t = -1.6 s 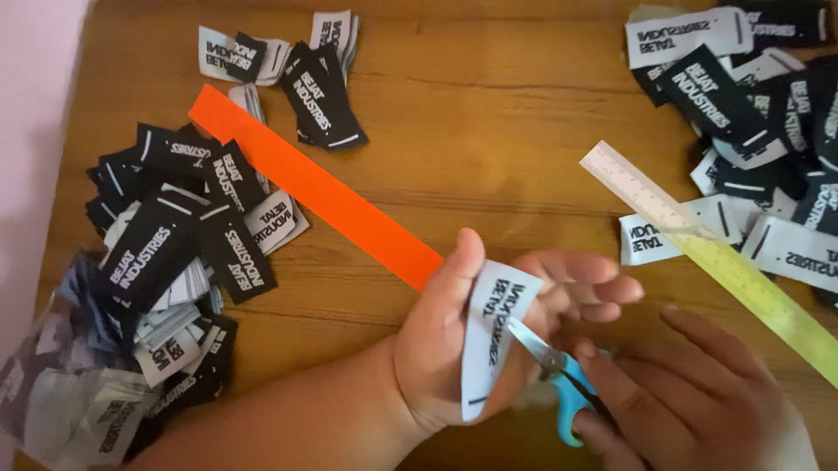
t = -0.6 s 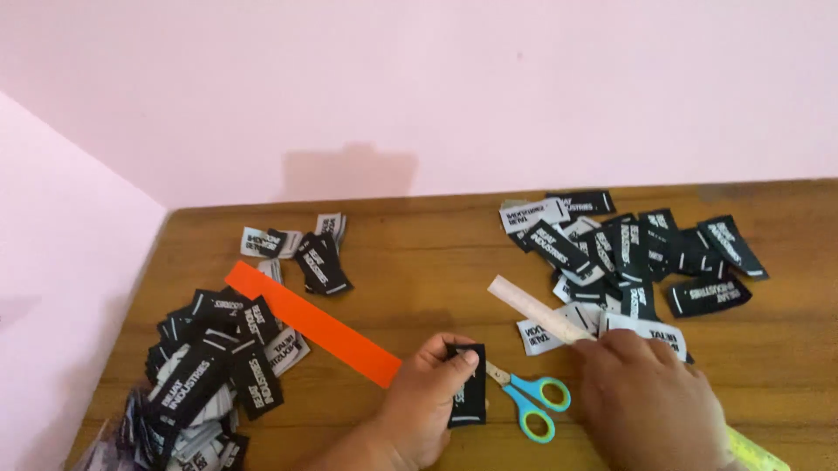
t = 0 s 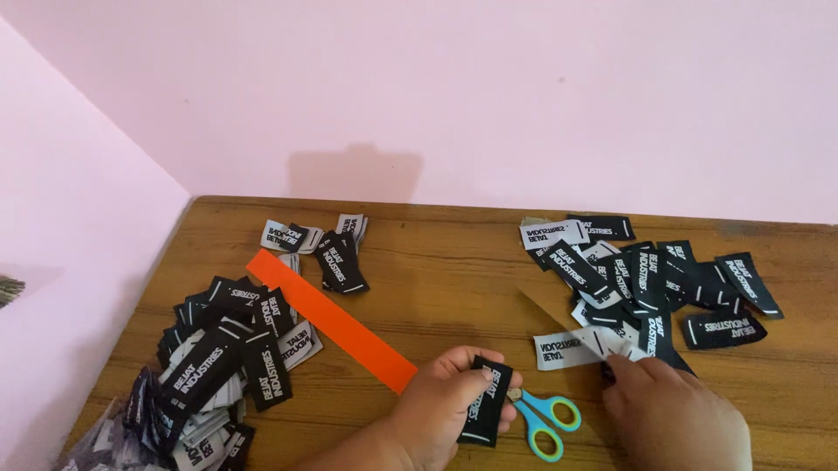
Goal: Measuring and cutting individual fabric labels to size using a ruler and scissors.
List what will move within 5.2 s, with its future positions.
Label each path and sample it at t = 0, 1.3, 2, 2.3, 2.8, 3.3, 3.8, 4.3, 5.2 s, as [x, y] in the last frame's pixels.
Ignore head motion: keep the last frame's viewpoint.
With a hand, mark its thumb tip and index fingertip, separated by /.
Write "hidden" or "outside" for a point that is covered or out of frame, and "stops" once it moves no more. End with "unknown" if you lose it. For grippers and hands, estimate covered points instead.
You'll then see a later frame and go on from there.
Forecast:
shiny steel ruler: [615, 360] [643, 402] [654, 413] [651, 408] [647, 407] [652, 410] [649, 409] [645, 411] [665, 424]
black and white fabric label: [486, 400] [491, 402] [498, 416] [501, 413] [503, 412] [505, 412] [505, 413] [508, 413] [541, 455]
left hand: [494, 373]/[498, 363] [479, 356]/[509, 351] [489, 377]/[517, 363] [492, 380]/[516, 362] [494, 381]/[518, 354] [498, 377]/[517, 353] [499, 377]/[520, 353] [502, 383]/[522, 357] [527, 445]/[523, 431]
right hand: [620, 389]/[614, 356] [561, 407]/[571, 354] [569, 405]/[577, 366] [566, 407]/[577, 370] [568, 412]/[578, 377] [567, 414]/[579, 376] [567, 409]/[577, 377] [566, 412]/[575, 376] [554, 457]/[554, 460]

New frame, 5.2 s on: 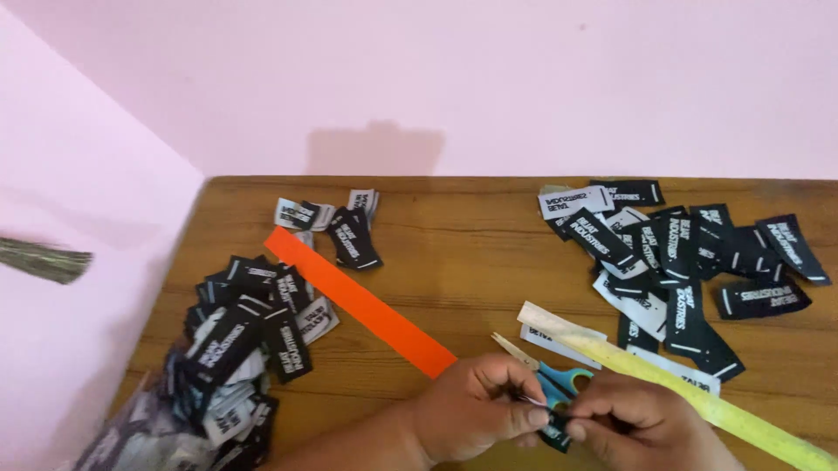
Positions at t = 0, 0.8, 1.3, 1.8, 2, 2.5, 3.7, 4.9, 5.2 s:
shiny steel ruler: [687, 396] [677, 412] [686, 429] [700, 434] [696, 428] [686, 427] outside [596, 438] [597, 437]
black and white fabric label: hidden hidden [357, 256] [373, 269] [428, 287] [469, 420] [444, 437] [454, 441] [453, 450]
left hand: [541, 417]/[537, 403] [370, 279]/[366, 255] [361, 289]/[377, 277] [353, 289]/[353, 286] [407, 316]/[415, 312] [467, 436]/[434, 425] [433, 407]/[429, 401] [454, 404]/[455, 401] [455, 411]/[456, 406]
right hand: [569, 429]/[569, 432] [599, 360]/[625, 348] [687, 434]/[664, 375] [713, 454]/[684, 436] [699, 450]/[680, 430] [713, 447]/[703, 435] outside/[646, 461] [613, 452]/[622, 424] [617, 451]/[622, 424]

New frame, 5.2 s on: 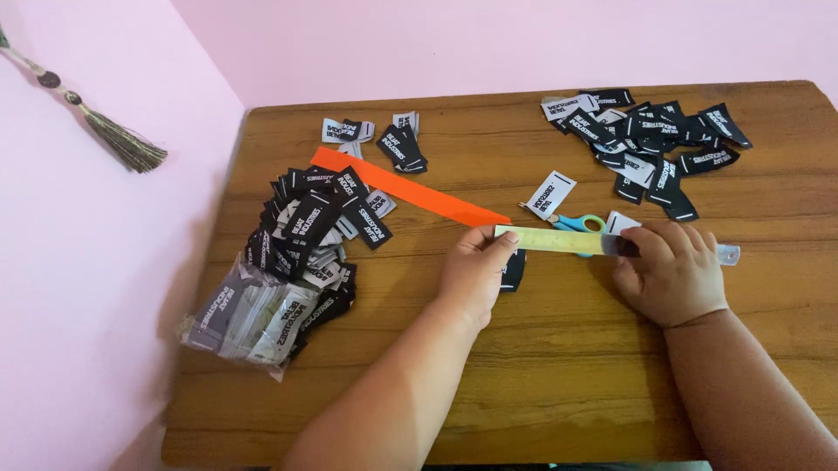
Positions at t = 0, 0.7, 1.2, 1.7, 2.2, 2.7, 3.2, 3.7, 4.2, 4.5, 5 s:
shiny steel ruler: [613, 245] [615, 243] [613, 241] [609, 241] [612, 241] [607, 232] [655, 228] [657, 217] [649, 217] [647, 224] [671, 221]
black and white fabric label: [513, 264] [508, 260] [507, 258] [506, 259] [510, 260] [506, 254] [517, 260] [527, 257] [534, 253] [510, 219] [536, 236]
left hand: [514, 233]/[512, 234] [506, 230]/[504, 226] [507, 228]/[504, 224] [506, 231]/[506, 227] [508, 232]/[507, 232] [502, 225]/[500, 222] [510, 232]/[507, 233] [523, 242]/[524, 238] [518, 245]/[508, 242] [500, 230]/[489, 226] [526, 252]/[520, 245]
right hand: [625, 258]/[629, 235] [628, 259]/[633, 235] [634, 256]/[634, 235] [630, 257]/[630, 237] [633, 257]/[631, 233] [634, 246]/[631, 233] [542, 251]/[531, 226] [555, 227]/[539, 244] [578, 213]/[564, 209] [572, 227]/[536, 226] [569, 239]/[570, 226]

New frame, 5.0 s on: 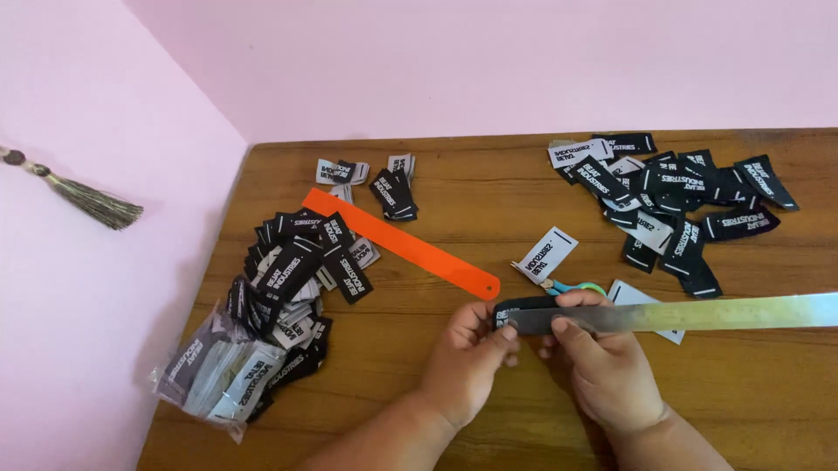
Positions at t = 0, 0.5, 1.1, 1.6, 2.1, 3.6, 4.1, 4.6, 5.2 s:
shiny steel ruler: [681, 315] [678, 317] [671, 316] [663, 321] [667, 326] [619, 305] [682, 325] [672, 329] [666, 328]
black and white fabric label: [524, 311] [533, 322] [529, 321] [531, 324] [525, 322] [541, 386] [530, 352] [529, 356] [521, 354]
left hand: [511, 329]/[506, 319] [496, 327]/[507, 318] [498, 320]/[501, 307] [495, 321]/[492, 311] [492, 318]/[488, 308] [497, 335]/[505, 307] [523, 345]/[523, 325] [512, 333]/[508, 326] [507, 333]/[508, 321]
right hand: [560, 320]/[563, 304] [553, 322]/[557, 310] [570, 311]/[552, 319] [564, 316]/[562, 313] [567, 318]/[552, 310] [550, 353]/[537, 329] [574, 322]/[566, 303] [569, 333]/[559, 310] [561, 336]/[545, 315]

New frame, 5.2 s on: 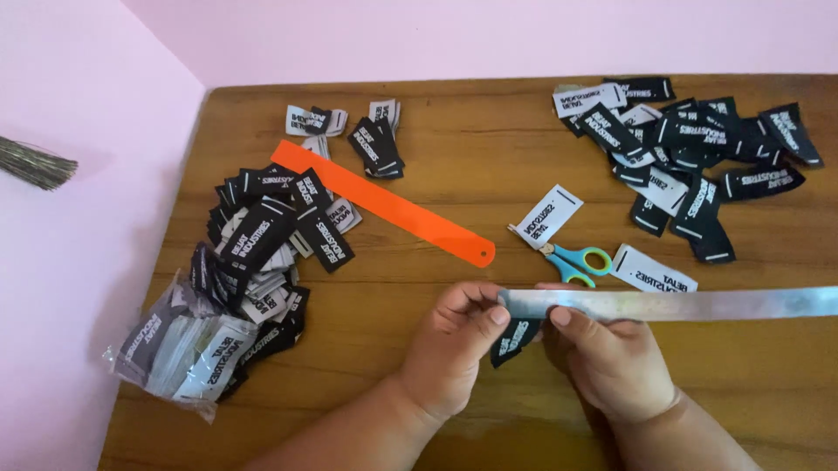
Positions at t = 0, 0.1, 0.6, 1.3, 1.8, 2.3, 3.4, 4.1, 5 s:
blue-handled scissors: [560, 258] [560, 258] [560, 258] [560, 258] [560, 258] [560, 258] [553, 287] [549, 363] [547, 361]
shiny steel ruler: [681, 306] [674, 303] [666, 302] [645, 301] [633, 285] [616, 292] [620, 319] stops
black and white fabric label: [516, 332] [517, 330] [524, 336] [527, 337] [489, 333] [471, 315] [476, 317] [474, 321] [476, 324]
left hand: [501, 311]/[502, 297] [488, 304]/[498, 297] [495, 310]/[501, 299] [511, 328]/[509, 301] [488, 311]/[471, 313] [486, 300]/[486, 296] [496, 313]/[498, 310] [496, 329]/[498, 332] [499, 336]/[485, 345]
right hand: [560, 312]/[542, 288] [565, 310]/[548, 289] [565, 312]/[553, 304] [568, 319]/[554, 304] [554, 291]/[551, 264] [566, 312]/[580, 262] [580, 315]/[584, 292] [572, 417]/[536, 376] [572, 405]/[544, 384]

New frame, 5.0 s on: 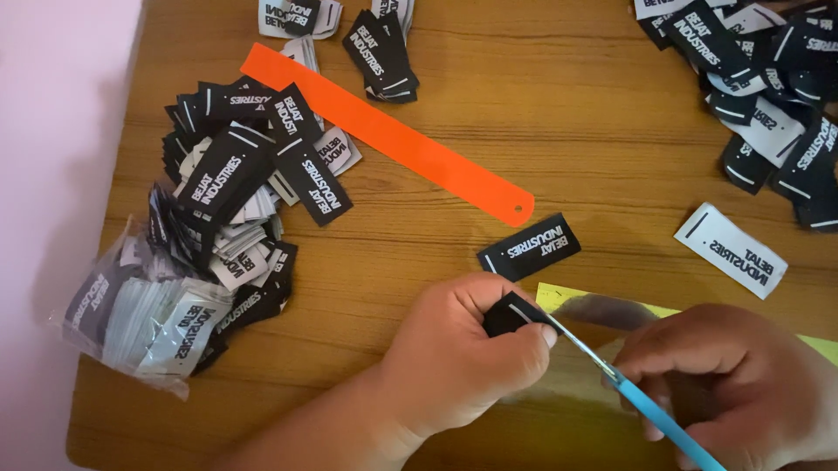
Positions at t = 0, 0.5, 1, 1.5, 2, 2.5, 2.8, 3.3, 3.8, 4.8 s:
blue-handled scissors: [619, 381] [619, 382] [617, 383] [634, 380] [611, 375] [608, 357] [596, 366] [600, 372] stops
black and white fabric label: [515, 315] [515, 317] [513, 315] [510, 315] [509, 316] [506, 320] [502, 306] stops
left hand: [546, 334]/[527, 347] [545, 335]/[522, 350] [543, 331]/[520, 346] [541, 332]/[505, 347] [539, 333]/[514, 346] [536, 328]/[527, 331] [528, 319]/[513, 334] [531, 321]/[504, 338] [532, 325]/[509, 339] [528, 322]/[499, 338]
right hand: [659, 453]/[608, 406] [660, 454]/[606, 402] [659, 453]/[599, 398] [695, 455]/[623, 406] [642, 437]/[600, 402] [645, 422]/[620, 407] [632, 431]/[618, 420] [631, 428]/[604, 414] [624, 432]/[614, 419] [633, 436]/[604, 414]

